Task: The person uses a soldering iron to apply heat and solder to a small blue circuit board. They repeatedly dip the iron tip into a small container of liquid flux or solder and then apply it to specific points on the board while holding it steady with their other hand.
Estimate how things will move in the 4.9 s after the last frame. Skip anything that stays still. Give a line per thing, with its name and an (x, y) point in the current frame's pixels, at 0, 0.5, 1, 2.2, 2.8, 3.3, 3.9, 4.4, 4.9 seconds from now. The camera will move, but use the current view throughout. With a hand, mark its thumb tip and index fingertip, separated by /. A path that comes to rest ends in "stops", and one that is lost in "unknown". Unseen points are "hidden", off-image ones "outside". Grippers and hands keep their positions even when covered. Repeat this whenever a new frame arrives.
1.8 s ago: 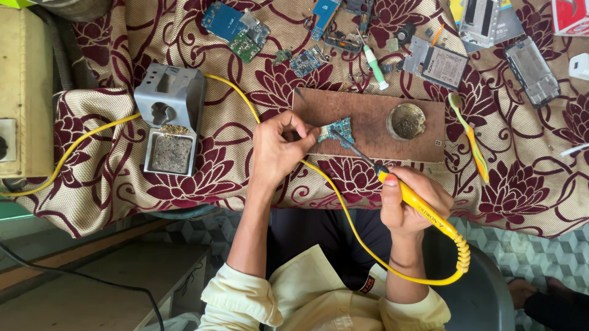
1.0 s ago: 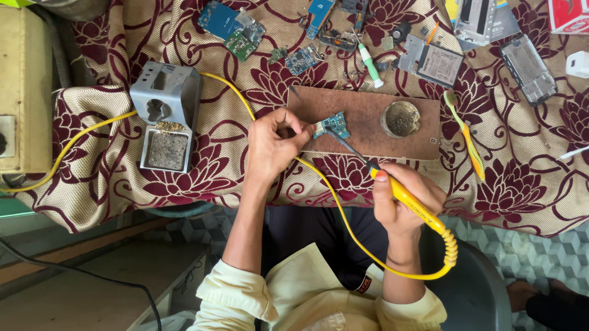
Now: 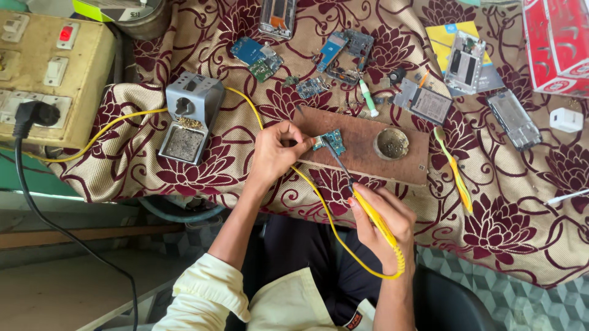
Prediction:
yellow soldering iron: (362, 201) (377, 217) (373, 216) (369, 215) (363, 213) (393, 218) (463, 219) (461, 218) (458, 216)
left hand: (311, 142)/(299, 145) (311, 142)/(300, 141) (314, 144)/(300, 142) (311, 145)/(297, 144) (311, 146)/(297, 144) (311, 144)/(298, 144) (307, 140)/(301, 139) (300, 136)/(305, 132) (316, 152)/(309, 127)
right hand: (353, 199)/(356, 186) (368, 212)/(375, 199) (370, 215)/(370, 198) (366, 211)/(368, 196) (359, 210)/(362, 195) (392, 217)/(394, 201) (469, 221)/(467, 205) (468, 220)/(464, 205) (464, 219)/(462, 204)

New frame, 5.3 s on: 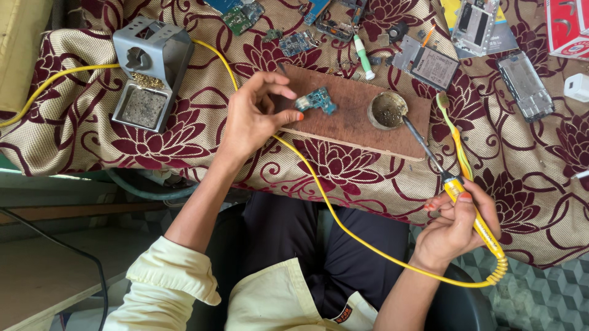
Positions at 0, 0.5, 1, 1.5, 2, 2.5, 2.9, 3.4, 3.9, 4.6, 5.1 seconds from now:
yellow soldering iron: (459, 195) (463, 196) (464, 197) (464, 198) (465, 198) (466, 191) (466, 157) (476, 117) (478, 110) (481, 109) (471, 92)
small blue circuit board: (317, 101) (318, 99) (318, 100) (317, 99) (316, 100) (317, 98) (317, 98) (316, 96) (316, 120) (310, 113) (324, 91)
left hand: (301, 117)/(288, 85) (302, 108)/(288, 84) (283, 97)/(286, 77) (294, 107)/(289, 80) (289, 99)/(285, 74) (282, 88)/(278, 75) (292, 110)/(289, 95) (293, 110)/(289, 94) (291, 112)/(298, 104) (288, 112)/(284, 102) (300, 97)/(300, 88)
right hand: (466, 199)/(464, 182) (472, 199)/(468, 182) (473, 200)/(470, 183) (474, 201)/(470, 183) (473, 201)/(470, 183) (460, 191)/(469, 180) (459, 147)/(466, 141) (474, 107)/(472, 111) (476, 99)/(475, 102) (483, 94)/(477, 98) (477, 73)/(472, 71)

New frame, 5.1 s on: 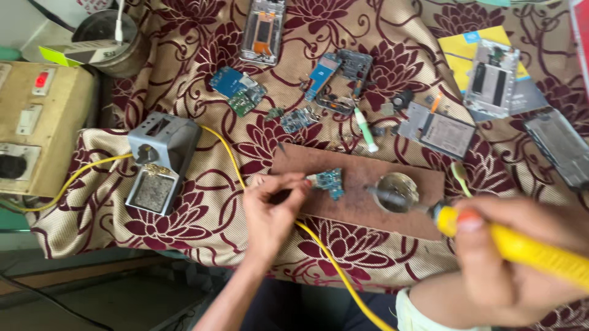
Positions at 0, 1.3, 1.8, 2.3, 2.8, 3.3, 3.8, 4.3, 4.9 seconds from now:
yellow soldering iron: (469, 228) (455, 220) (449, 217) (459, 211) (440, 213) (433, 203) (457, 221) (435, 220) (490, 240)
small blue circuit board: (327, 181) (353, 192) (343, 197) (339, 199) (341, 195) (345, 192) (338, 195) stops
left hand: (302, 188)/(302, 179) (323, 222)/(333, 204) (331, 216)/(324, 197) (330, 206)/(321, 188) (336, 208)/(326, 185) (332, 206)/(330, 196) (329, 214)/(315, 180) stops
right hand: (472, 209)/(470, 200) (454, 200)/(456, 192) (447, 202)/(449, 198) (461, 189)/(460, 192) (435, 201)/(440, 198) (436, 195)/(438, 192) (446, 209)/(447, 194) (424, 201)/(427, 185) (492, 250)/(482, 219)

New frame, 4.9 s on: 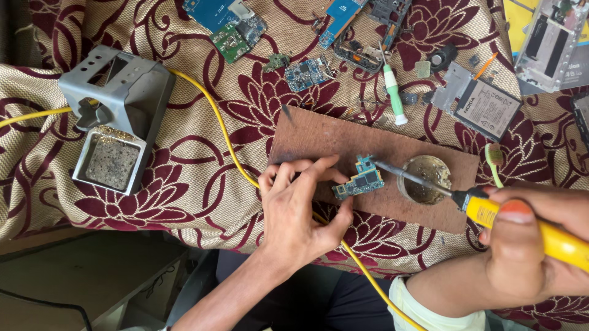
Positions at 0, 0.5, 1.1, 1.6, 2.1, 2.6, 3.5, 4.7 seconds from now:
yellow soldering iron: (500, 221) (494, 227) (491, 221) (489, 230) (490, 231) (497, 234) (537, 217) (495, 241)
left hand: (345, 204)/(333, 159) (346, 203)/(334, 161) (346, 203)/(335, 162) (345, 203)/(336, 163) (348, 205)/(336, 164) (346, 204)/(331, 164) (347, 201)/(329, 176) (343, 201)/(330, 176)
right hand: (502, 232)/(494, 197) (495, 265)/(484, 208) (492, 208)/(495, 183) (494, 249)/(492, 203) (499, 245)/(482, 214) (500, 226)/(498, 204) (547, 196)/(539, 192) (505, 268)/(485, 216)

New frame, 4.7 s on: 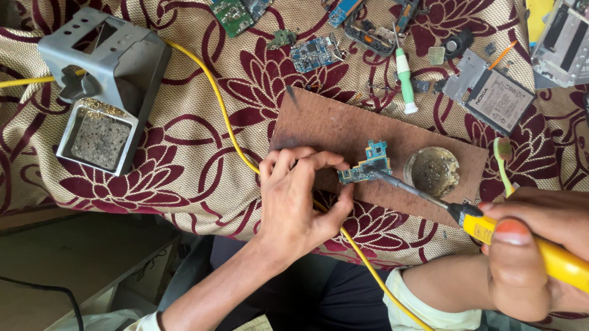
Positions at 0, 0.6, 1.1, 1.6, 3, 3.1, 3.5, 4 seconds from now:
yellow soldering iron: (499, 238) (486, 229) (475, 230) (493, 233) (577, 207) (582, 213) (510, 229) (508, 229)
right hand: (506, 266)/(491, 213) (496, 237)/(492, 202) (481, 231)/(486, 193) (497, 269)/(488, 207) (532, 231)/(533, 214) (535, 230)/(535, 211) (510, 233)/(515, 201) (502, 242)/(505, 201)

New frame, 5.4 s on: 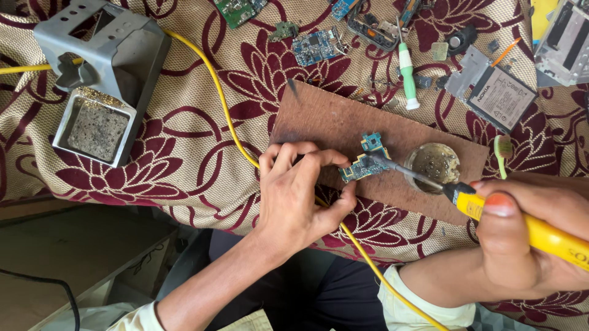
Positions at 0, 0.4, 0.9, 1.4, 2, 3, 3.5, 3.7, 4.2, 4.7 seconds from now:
yellow soldering iron: (491, 213) (491, 223) (496, 222) (499, 223) (557, 237) (573, 217) (581, 236) (545, 245) (510, 225) (512, 224)
right hand: (484, 224)/(503, 183) (486, 219)/(504, 179) (479, 225)/(485, 185) (496, 242)/(503, 195) (515, 242)/(519, 201) (547, 221)/(543, 199) (580, 224)/(568, 209) (546, 215)/(537, 198) (503, 248)/(499, 198) (502, 240)/(509, 198)

